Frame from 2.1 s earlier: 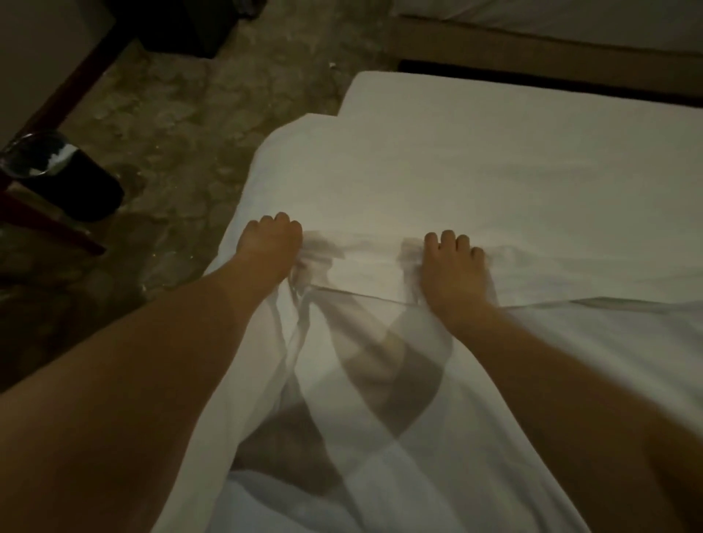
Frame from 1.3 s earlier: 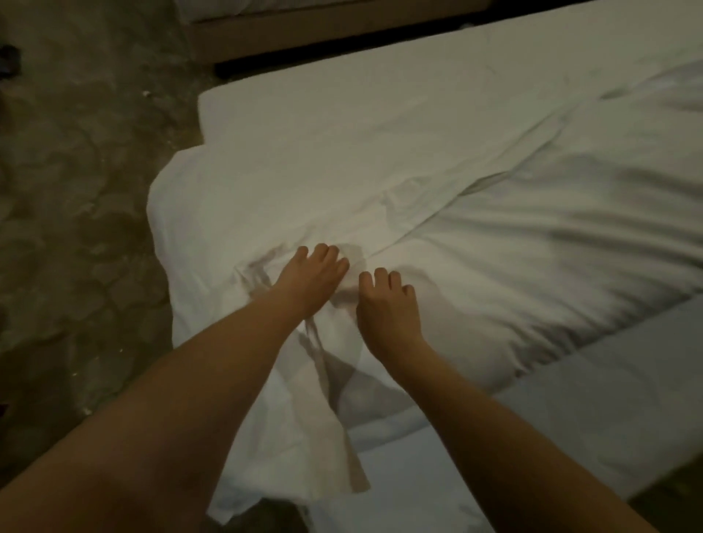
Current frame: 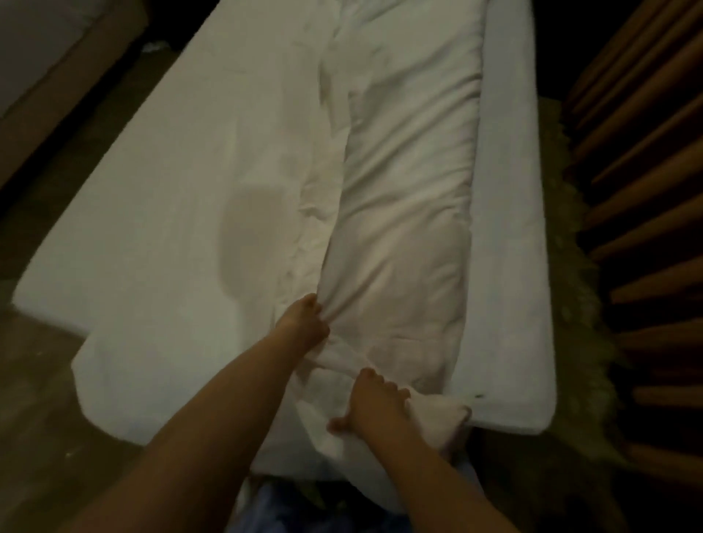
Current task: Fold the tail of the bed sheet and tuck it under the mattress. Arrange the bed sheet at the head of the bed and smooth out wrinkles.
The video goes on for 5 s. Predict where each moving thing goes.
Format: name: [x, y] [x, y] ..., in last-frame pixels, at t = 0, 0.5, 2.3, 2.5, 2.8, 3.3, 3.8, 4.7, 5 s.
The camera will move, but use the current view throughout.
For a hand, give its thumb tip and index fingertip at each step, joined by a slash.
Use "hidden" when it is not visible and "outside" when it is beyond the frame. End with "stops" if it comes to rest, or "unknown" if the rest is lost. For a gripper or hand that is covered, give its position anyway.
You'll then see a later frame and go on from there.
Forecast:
white duvet in a sheet cover: [384, 220] [368, 253] hidden [298, 270] [307, 271] [283, 297] [264, 293] [273, 309] [273, 301]
left hand: [308, 343]/[311, 342] [287, 354]/[305, 347] unknown
right hand: [329, 424]/[368, 374] [298, 462]/[296, 465] unknown

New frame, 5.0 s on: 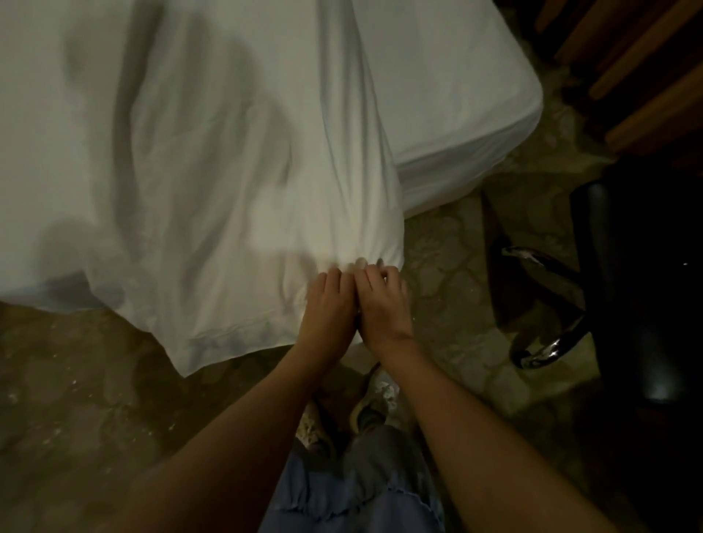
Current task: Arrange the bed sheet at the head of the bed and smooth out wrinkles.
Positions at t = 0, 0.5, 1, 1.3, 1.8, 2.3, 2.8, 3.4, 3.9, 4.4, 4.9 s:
white duvet in a sheet cover: [247, 165] [254, 176] [249, 167] [258, 156] [252, 65] [252, 65] [252, 65] [252, 65] [252, 65] outside outside
left hand: [345, 307]/[352, 282] [343, 304]/[348, 299] [338, 412]/[340, 372] [307, 364]/[301, 335] [118, 323]/[128, 300] outside outside outside outside outside outside
right hand: [358, 294]/[355, 267] [390, 289]/[382, 271] [365, 364]/[358, 343] [374, 418]/[368, 368] [169, 342]/[163, 301] outside outside outside outside outside outside

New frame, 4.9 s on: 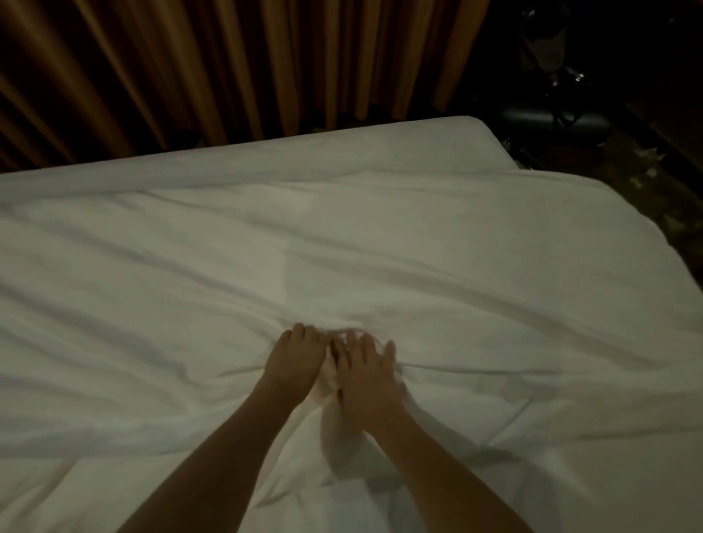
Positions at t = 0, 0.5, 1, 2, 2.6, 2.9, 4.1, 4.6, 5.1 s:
white duvet in a sheet cover: [351, 308] [331, 296] [283, 320] [294, 321] [326, 316] [266, 310] [266, 310] outside outside
left hand: [308, 348]/[307, 355] [276, 320]/[274, 301] [234, 459]/[229, 459] outside/[229, 494] outside/[273, 471] outside outside outside outside
right hand: [343, 403]/[344, 348] [357, 348]/[353, 333] [333, 424]/[324, 406] [315, 504]/[310, 489] [371, 513]/[357, 471] [269, 461]/[243, 423] outside outside outside

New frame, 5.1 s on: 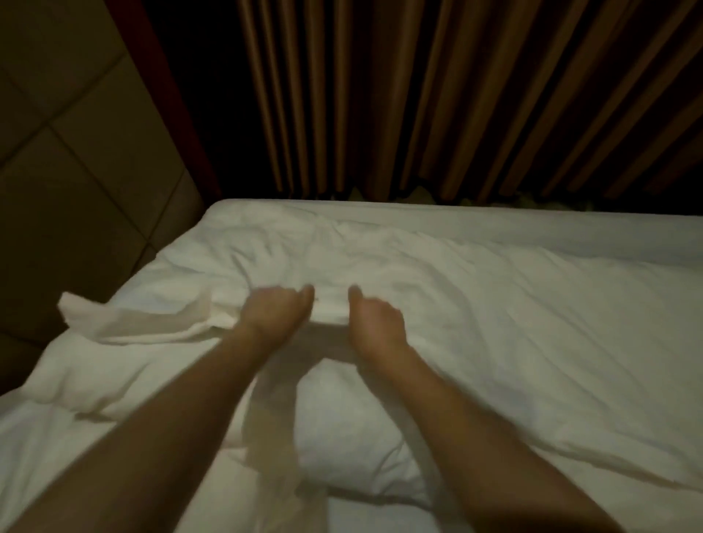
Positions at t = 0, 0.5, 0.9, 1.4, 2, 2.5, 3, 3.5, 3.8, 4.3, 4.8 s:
white duvet in a sheet cover: [428, 352] [383, 354] [373, 357] [349, 369] [301, 340] [308, 341] [322, 348] [320, 340] [340, 344] [339, 351] [466, 381]
left hand: [303, 298]/[307, 283] [218, 378]/[222, 369] [199, 434]/[207, 424] [159, 405]/[169, 391] [116, 377]/[123, 342] [43, 400]/[61, 378] [138, 424]/[166, 349] [132, 405]/[141, 332] [124, 384]/[145, 327] [98, 363]/[116, 333] [284, 346]/[275, 306]
right hand: [350, 313]/[348, 284] [265, 390]/[263, 375] [231, 467]/[226, 445] [171, 504]/[179, 480] [162, 385]/[155, 364] [138, 485]/[133, 455] [141, 450]/[174, 364] [197, 443]/[194, 386] [199, 447]/[185, 397] [127, 349]/[122, 324] [292, 337]/[282, 295]

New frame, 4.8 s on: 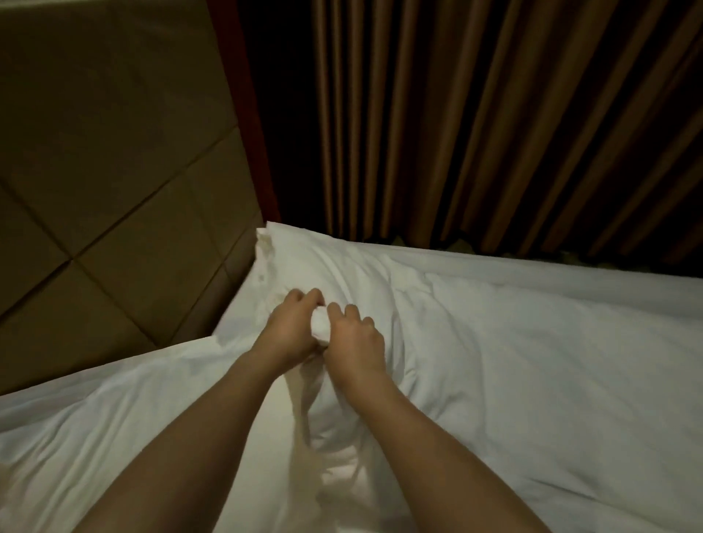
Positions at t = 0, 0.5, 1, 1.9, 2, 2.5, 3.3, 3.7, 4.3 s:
white duvet in a sheet cover: [472, 385] outside outside outside outside outside [649, 415] [653, 411] [690, 431]
left hand: [326, 338]/[323, 307] [631, 420]/[649, 388] outside outside outside outside/[695, 401] outside/[653, 432] outside/[681, 440] outside
right hand: [333, 330]/[329, 298] [665, 425]/[657, 386] outside outside outside outside/[691, 374] [647, 390]/[615, 356] [648, 384]/[632, 342] [670, 410]/[649, 364]

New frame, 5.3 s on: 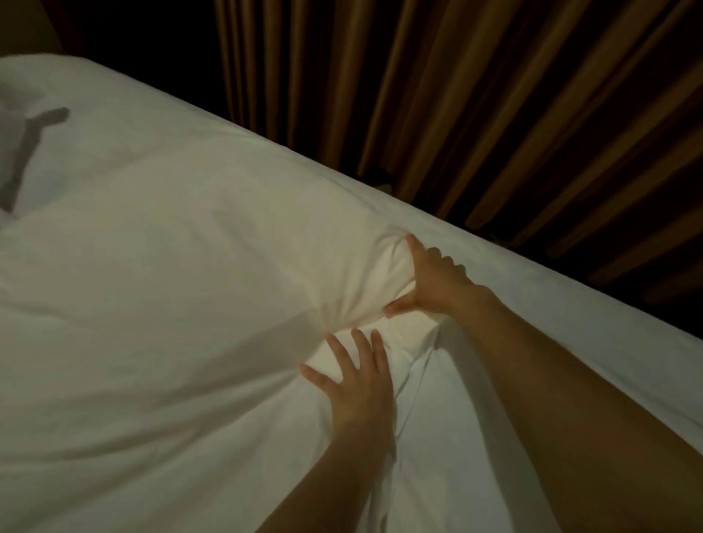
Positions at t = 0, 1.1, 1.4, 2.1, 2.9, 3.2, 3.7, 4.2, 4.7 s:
white duvet in a sheet cover: [351, 352] [247, 364] [195, 346] [173, 365] [385, 390] stops
left hand: [387, 399]/[368, 322] [230, 353]/[172, 278] [72, 350]/outside [76, 382]/outside outside outside unknown
right hand: [383, 312]/[413, 232] [233, 245]/[268, 184] [112, 263]/[139, 213] [147, 247]/[186, 191] [354, 442]/[405, 359] outside unknown

